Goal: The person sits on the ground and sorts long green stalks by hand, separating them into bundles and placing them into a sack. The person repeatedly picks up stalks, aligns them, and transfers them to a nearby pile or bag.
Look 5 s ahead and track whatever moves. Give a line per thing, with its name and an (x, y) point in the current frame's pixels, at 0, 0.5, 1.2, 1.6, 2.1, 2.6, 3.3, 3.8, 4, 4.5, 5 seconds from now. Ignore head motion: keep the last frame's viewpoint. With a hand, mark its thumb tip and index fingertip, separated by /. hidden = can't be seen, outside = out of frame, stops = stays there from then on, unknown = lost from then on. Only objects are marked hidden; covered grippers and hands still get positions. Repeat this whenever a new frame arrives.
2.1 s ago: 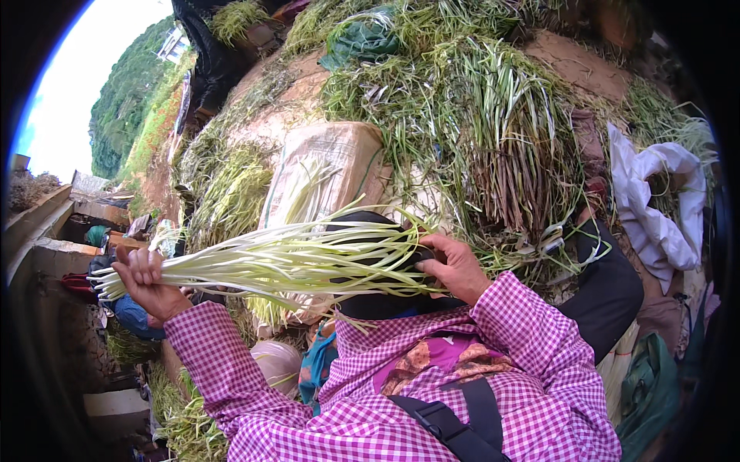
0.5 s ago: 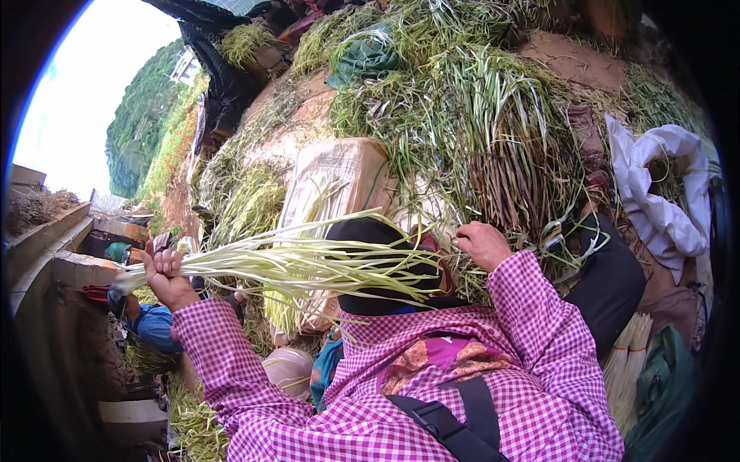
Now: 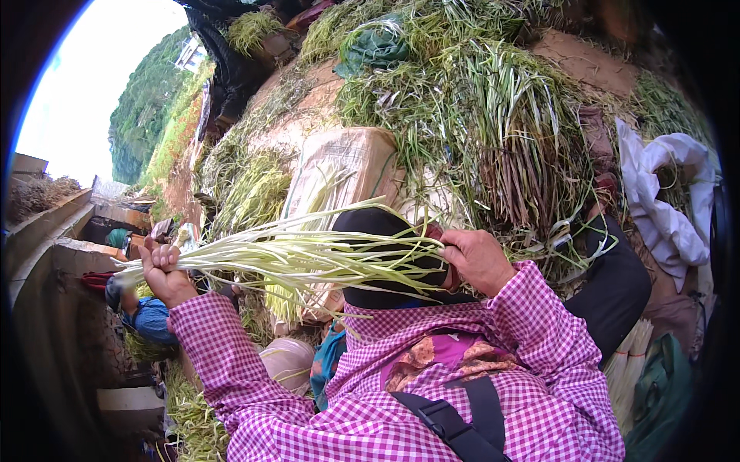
bundle of pale peeled stalks: (277, 254) (266, 256) (165, 192) (314, 197) (321, 189) hidden hidden hidden hidden hidden hidden
long green stalk: hidden hidden hidden hidden hidden hidden (540, 219) (584, 136) (579, 136) (669, 147) (539, 192)
left hand: (137, 248)/(146, 239) (133, 256)/(142, 250) (167, 208)/(164, 205) (301, 183)/(299, 184) (325, 179)/(306, 178) (336, 174)/(335, 168) (460, 109)/(466, 105) (459, 117)/(466, 115) (467, 118)/(473, 117) (491, 119)/(495, 120) (520, 186)/(521, 185)
right hand: (442, 253)/(446, 247) (434, 263)/(428, 252) (387, 289)/(377, 274) (380, 290)/(371, 288) (351, 273)/(347, 268) (414, 266)/(407, 246) (538, 244)/(542, 245) (579, 151)/(581, 152) (579, 149)/(575, 153) (670, 167)/(662, 164) (545, 223)/(536, 223)

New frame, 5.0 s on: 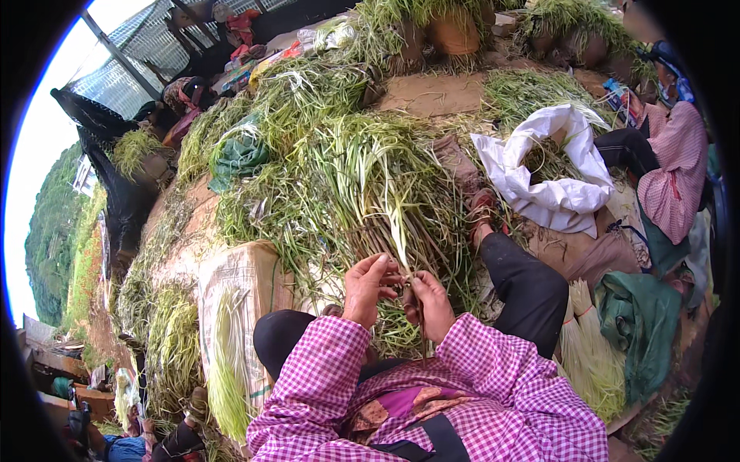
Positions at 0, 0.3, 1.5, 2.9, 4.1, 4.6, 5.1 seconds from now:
long green stalk: (402, 254) (371, 273) (390, 276) (302, 266) (277, 322) (178, 326) (247, 301)
left hand: (383, 258)/(386, 255) (370, 287)/(372, 281) (386, 294)/(390, 291) (292, 276)/(297, 272) (277, 338)/(269, 324) (125, 320)/(127, 312) (217, 298)/(216, 292)
right hand: (418, 278)/(411, 281) (392, 290)/(380, 291) (395, 280)/(392, 279) (440, 353)/(440, 345) (389, 339)/(385, 339) (428, 348)/(427, 348) (360, 353)/(353, 345)

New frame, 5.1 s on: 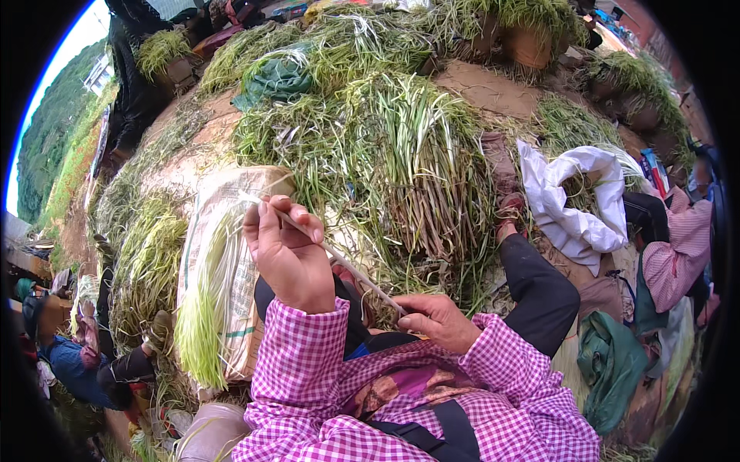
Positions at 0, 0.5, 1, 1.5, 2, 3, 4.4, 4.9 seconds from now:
long green stalk: (295, 223) (275, 218) (281, 223) (276, 218) (287, 222) (373, 207) (366, 209) (354, 231)
long green stalk: hidden hidden hidden hidden (426, 153) (461, 178) (415, 217) (387, 223)
left hand: (259, 208)/(260, 201) (285, 204)/(312, 197) (304, 215)/(330, 211) (301, 218)/(327, 213) (317, 216)/(337, 213) (407, 207)/(412, 206) (412, 233)/(417, 229) (390, 232)/(394, 231)
right hand: (406, 314)/(394, 303) (400, 340)/(392, 331) (417, 214)/(420, 183) (451, 179)/(448, 160) (427, 172)/(424, 162) (470, 185)/(464, 186) (445, 214)/(444, 205) (449, 291)/(446, 287)

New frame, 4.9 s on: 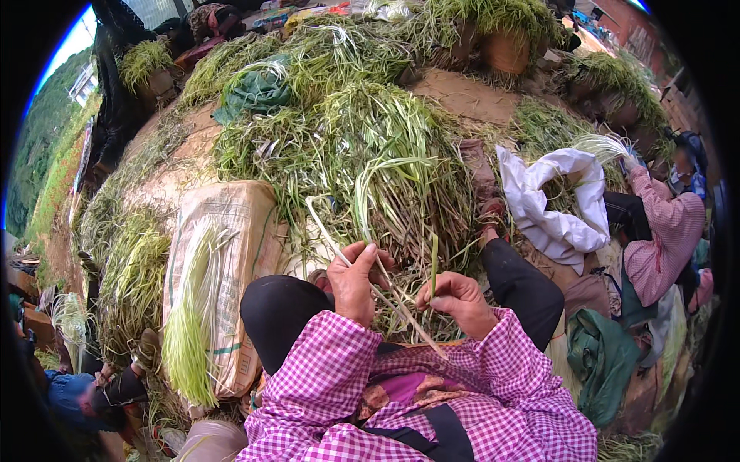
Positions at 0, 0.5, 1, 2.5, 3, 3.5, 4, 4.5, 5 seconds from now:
long green stalk: (335, 246) (365, 242) (370, 245) (270, 270) (320, 267) (360, 267) (331, 259) (336, 257) (354, 260)
long green stalk: (368, 237) (411, 257) (404, 272) (336, 286) (354, 278) (367, 267) (336, 257) (341, 255) (358, 259)
thin green stalk: hidden hidden hidden hidden hidden hidden (429, 208) (455, 187) (455, 218)
left hand: (371, 245)/(375, 244) (405, 267)/(407, 263) (396, 264)/(393, 263) (281, 253)/(301, 247) (330, 254)/(349, 251) (379, 255)/(394, 252) (359, 248)/(371, 243) (364, 249)/(377, 246) (385, 254)/(390, 250)
right hand: (432, 301)/(429, 297) (431, 247)/(428, 246) (435, 270)/(431, 262) (442, 299)/(438, 305) (418, 321)/(411, 316) (404, 320)/(399, 328) (420, 220)/(427, 218) (465, 189)/(462, 192) (462, 221)/(459, 224)

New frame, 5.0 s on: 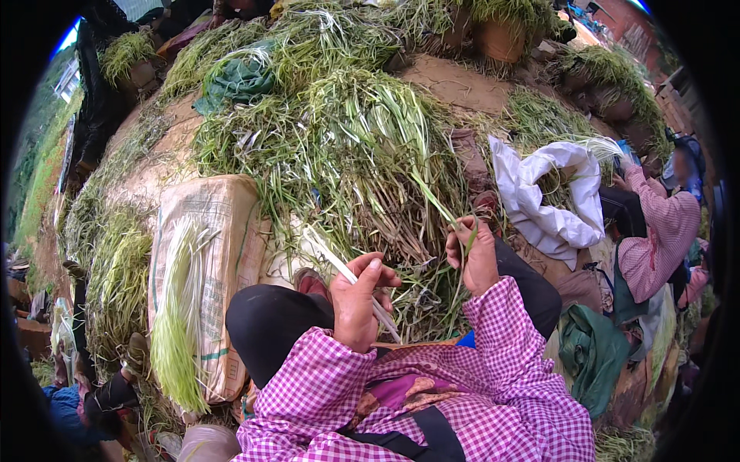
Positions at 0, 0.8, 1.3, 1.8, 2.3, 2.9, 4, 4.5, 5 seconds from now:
long green stalk: (341, 268) (303, 293) (330, 289) (309, 293) (322, 288) (369, 229) (356, 264) (321, 265) (339, 264)
long green stalk: (346, 267) (308, 291) (335, 288) (315, 291) (327, 286) (373, 228) (361, 262) (327, 262) (344, 261)
thin green stalk: (451, 219) (345, 264) (372, 272) hidden hidden hidden hidden hidden hidden
long green stalk: hidden hidden hidden (431, 198) (464, 171) (428, 219) (393, 251) (360, 244) (381, 250)
left hand: (375, 261)/(380, 256) (343, 281)/(339, 273) (365, 293)/(366, 282) (346, 285)/(348, 273) (358, 285)/(362, 275) (400, 224)/(397, 218) (392, 268)/(391, 258) (360, 254)/(356, 246) (380, 261)/(376, 252)
right hand: (458, 223)/(455, 226) (424, 339)/(425, 334) (381, 279)/(375, 279) (427, 214)/(435, 215) (471, 176)/(467, 178) (435, 233)/(432, 232) (410, 252)/(407, 251) (484, 233)/(488, 228) (412, 259)/(409, 260)

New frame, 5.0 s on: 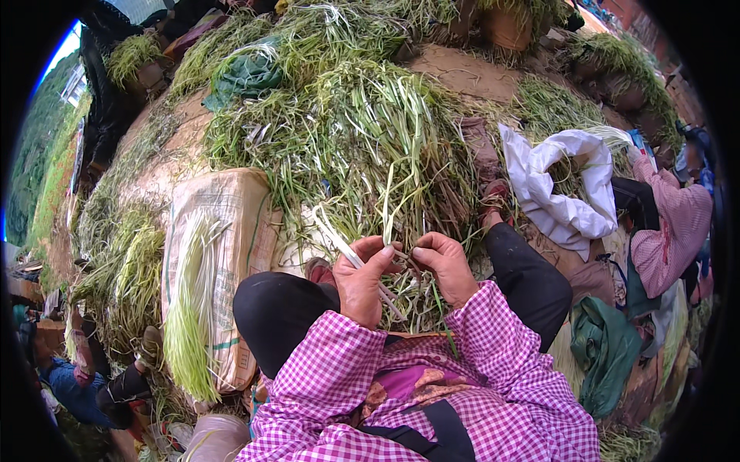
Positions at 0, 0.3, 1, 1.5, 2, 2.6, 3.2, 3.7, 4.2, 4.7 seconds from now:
long green stalk: (345, 251) (319, 255) (354, 259) (288, 267) (301, 262) (268, 237) (302, 243) (345, 261) (353, 263) (309, 264)
long green stalk: (349, 248) (325, 251) (359, 257) (293, 264) (305, 260) (272, 236) (307, 240) (350, 259) (357, 261) (313, 261)
long green stalk: (387, 237) (461, 217) (397, 258) (343, 251) (349, 268) (323, 237) (363, 258) (385, 265) (394, 267) (356, 265)
left hand: (385, 248)/(382, 239) (358, 241)/(354, 235) (393, 254)/(394, 246) (311, 240)/(312, 232) (307, 238)/(317, 238) (234, 192)/(244, 192) (312, 219)/(322, 219) (369, 246)/(377, 244) (378, 254)/(389, 251) (320, 243)/(334, 238)
right hand: (419, 246)/(416, 247) (474, 230)/(472, 231) (442, 258)/(440, 261) (510, 223)/(511, 224) (403, 302)/(409, 295) (463, 304)/(462, 300) (438, 301)/(431, 290) (429, 309)/(426, 297) (429, 285)/(425, 292) (473, 294)/(473, 295)

